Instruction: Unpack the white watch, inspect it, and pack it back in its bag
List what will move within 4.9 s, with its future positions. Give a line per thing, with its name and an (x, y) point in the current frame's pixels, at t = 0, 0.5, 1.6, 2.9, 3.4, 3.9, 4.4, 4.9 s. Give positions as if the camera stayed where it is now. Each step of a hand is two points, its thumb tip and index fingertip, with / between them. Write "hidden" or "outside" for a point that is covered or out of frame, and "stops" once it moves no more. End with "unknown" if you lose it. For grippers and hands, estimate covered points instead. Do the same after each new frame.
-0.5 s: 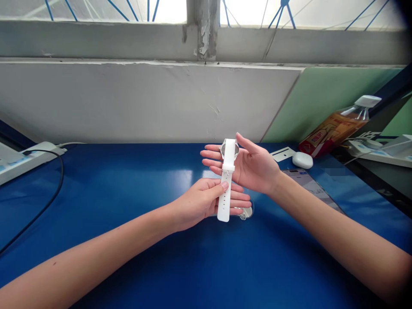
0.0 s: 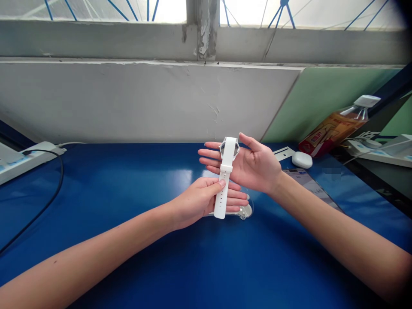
white wristwatch: (227, 167) (226, 168) (224, 170) (214, 160) (234, 188) (253, 187) (247, 191) (241, 192)
clear plastic bag with white insert and round tag: (230, 204) (230, 204) (230, 204) (230, 204) (230, 204) (225, 201) (223, 196) (222, 195)
left hand: (233, 180)/(245, 192) (234, 180)/(245, 195) (238, 179)/(242, 194) (219, 171)/(220, 178) (233, 207)/(230, 180) (233, 219)/(225, 189) (231, 209)/(221, 186) (231, 210)/(224, 185)
right hand: (239, 133)/(208, 144) (234, 140)/(209, 144) (220, 152)/(208, 155) (242, 159)/(234, 139) (249, 190)/(244, 186) (264, 183)/(255, 184) (248, 195)/(239, 192) (247, 196)/(237, 193)

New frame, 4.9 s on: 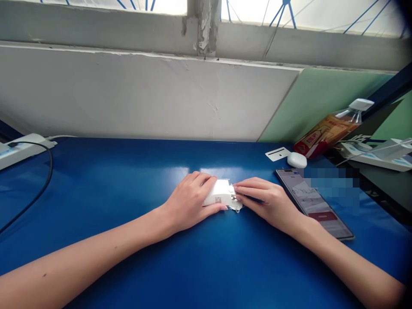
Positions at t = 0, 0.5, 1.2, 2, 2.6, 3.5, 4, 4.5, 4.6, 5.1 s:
clear plastic bag with white insert and round tag: (218, 193) (218, 193) (220, 194) (219, 194) (218, 194) (219, 194) (219, 193) (222, 193) (223, 194) (232, 195)
right hand: (242, 195)/(232, 192) (251, 196)/(237, 189) (248, 199)/(233, 175) (238, 206)/(230, 190) (241, 205)/(227, 191) (235, 210)/(224, 191) (230, 217)/(220, 189) (250, 190)/(233, 179) (251, 189)/(233, 178) (257, 187)/(251, 185)

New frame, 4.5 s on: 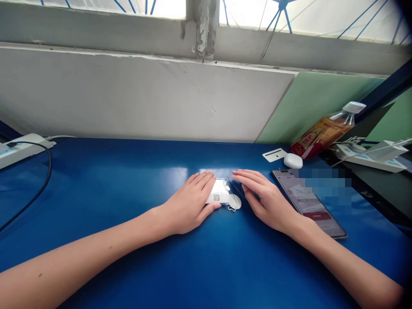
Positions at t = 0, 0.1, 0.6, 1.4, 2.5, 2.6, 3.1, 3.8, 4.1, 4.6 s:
clear plastic bag with white insert and round tag: (218, 192) (219, 193) (227, 194) (226, 205) (226, 201) (226, 201) (226, 200) (225, 198) (225, 198) (221, 193)
left hand: (221, 205)/(219, 180) (222, 207)/(223, 181) (221, 208)/(226, 185) (224, 232)/(224, 180) (221, 228)/(218, 176) (220, 229)/(219, 175) (220, 226)/(217, 174) (220, 225)/(217, 174) (217, 221)/(218, 175) (209, 189)/(214, 178)
right hand: (246, 189)/(229, 179) (247, 189)/(230, 178) (252, 186)/(246, 185) (238, 190)/(233, 178) (243, 223)/(234, 174) (243, 224)/(234, 174) (243, 222)/(234, 173) (241, 221)/(233, 173) (240, 221)/(232, 173) (240, 200)/(232, 179)

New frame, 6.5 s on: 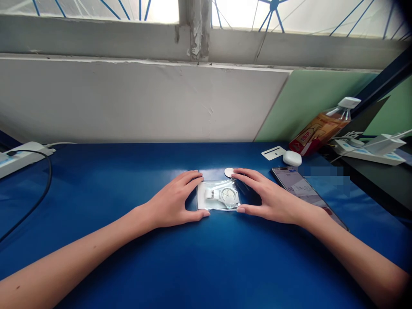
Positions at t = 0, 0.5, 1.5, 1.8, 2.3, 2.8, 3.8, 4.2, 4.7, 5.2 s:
left hand: (208, 216)/(206, 179) (205, 208)/(206, 181) (206, 213)/(207, 182) (207, 215)/(207, 179) (208, 216)/(206, 180) (207, 216)/(206, 181) (209, 217)/(208, 187) (209, 217)/(211, 186) (205, 213)/(207, 184) (205, 209)/(206, 177)
right hand: (240, 209)/(230, 174) (241, 205)/(226, 187) (240, 212)/(229, 176) (238, 211)/(229, 177) (239, 212)/(231, 177) (240, 210)/(231, 176) (237, 195)/(225, 181) (238, 197)/(224, 182) (245, 191)/(229, 176) (240, 191)/(230, 186)

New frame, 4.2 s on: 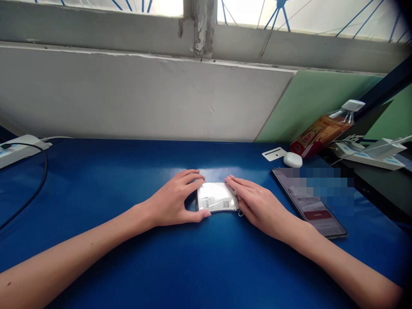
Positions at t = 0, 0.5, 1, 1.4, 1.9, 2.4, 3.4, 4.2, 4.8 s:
white wristwatch: hidden hidden hidden hidden hidden (235, 190) (236, 193) (236, 183) (248, 169)
clear plastic bag with white insert and round tag: (217, 197) (214, 194) (212, 192) (213, 192) (214, 196) (211, 193) (210, 192) (207, 190) (195, 183)
left hand: (208, 217)/(211, 186) (205, 213)/(207, 183) (205, 208)/(206, 176) (205, 209)/(209, 180) (206, 215)/(209, 180) (204, 208)/(204, 179) (206, 205)/(207, 178) (206, 204)/(205, 178) (206, 199)/(207, 160)
right hand: (238, 198)/(224, 181) (245, 192)/(229, 176) (241, 191)/(230, 186) (238, 197)/(228, 187) (236, 199)/(230, 196) (240, 195)/(236, 188) (233, 201)/(227, 186) (249, 183)/(241, 179) (263, 170)/(255, 168)

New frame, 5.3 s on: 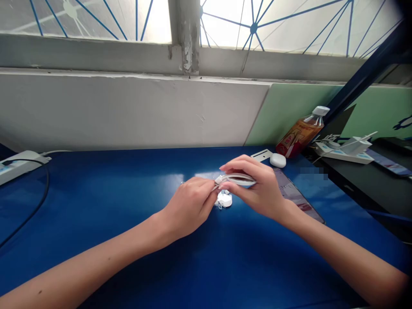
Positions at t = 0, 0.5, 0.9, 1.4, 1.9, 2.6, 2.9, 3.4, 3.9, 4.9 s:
white wristwatch: (232, 179) (209, 174) (207, 173) (208, 174) (208, 174) (208, 172) (209, 166) (210, 170) stops
left hand: (221, 189)/(220, 201) (217, 180)/(229, 189) (215, 181)/(227, 187) (212, 183)/(227, 195) (212, 183)/(229, 196) (212, 179)/(225, 191) (212, 178)/(223, 182) (218, 183)/(226, 187) (222, 188)/(231, 191) (219, 187)/(231, 190)
right hand: (222, 184)/(222, 172) (203, 140)/(191, 152) (203, 150)/(186, 156) (210, 144)/(187, 157) (210, 143)/(186, 158) (210, 150)/(190, 152) (209, 142)/(203, 145) (204, 150)/(189, 150) (209, 143)/(189, 155) (212, 146)/(197, 150)

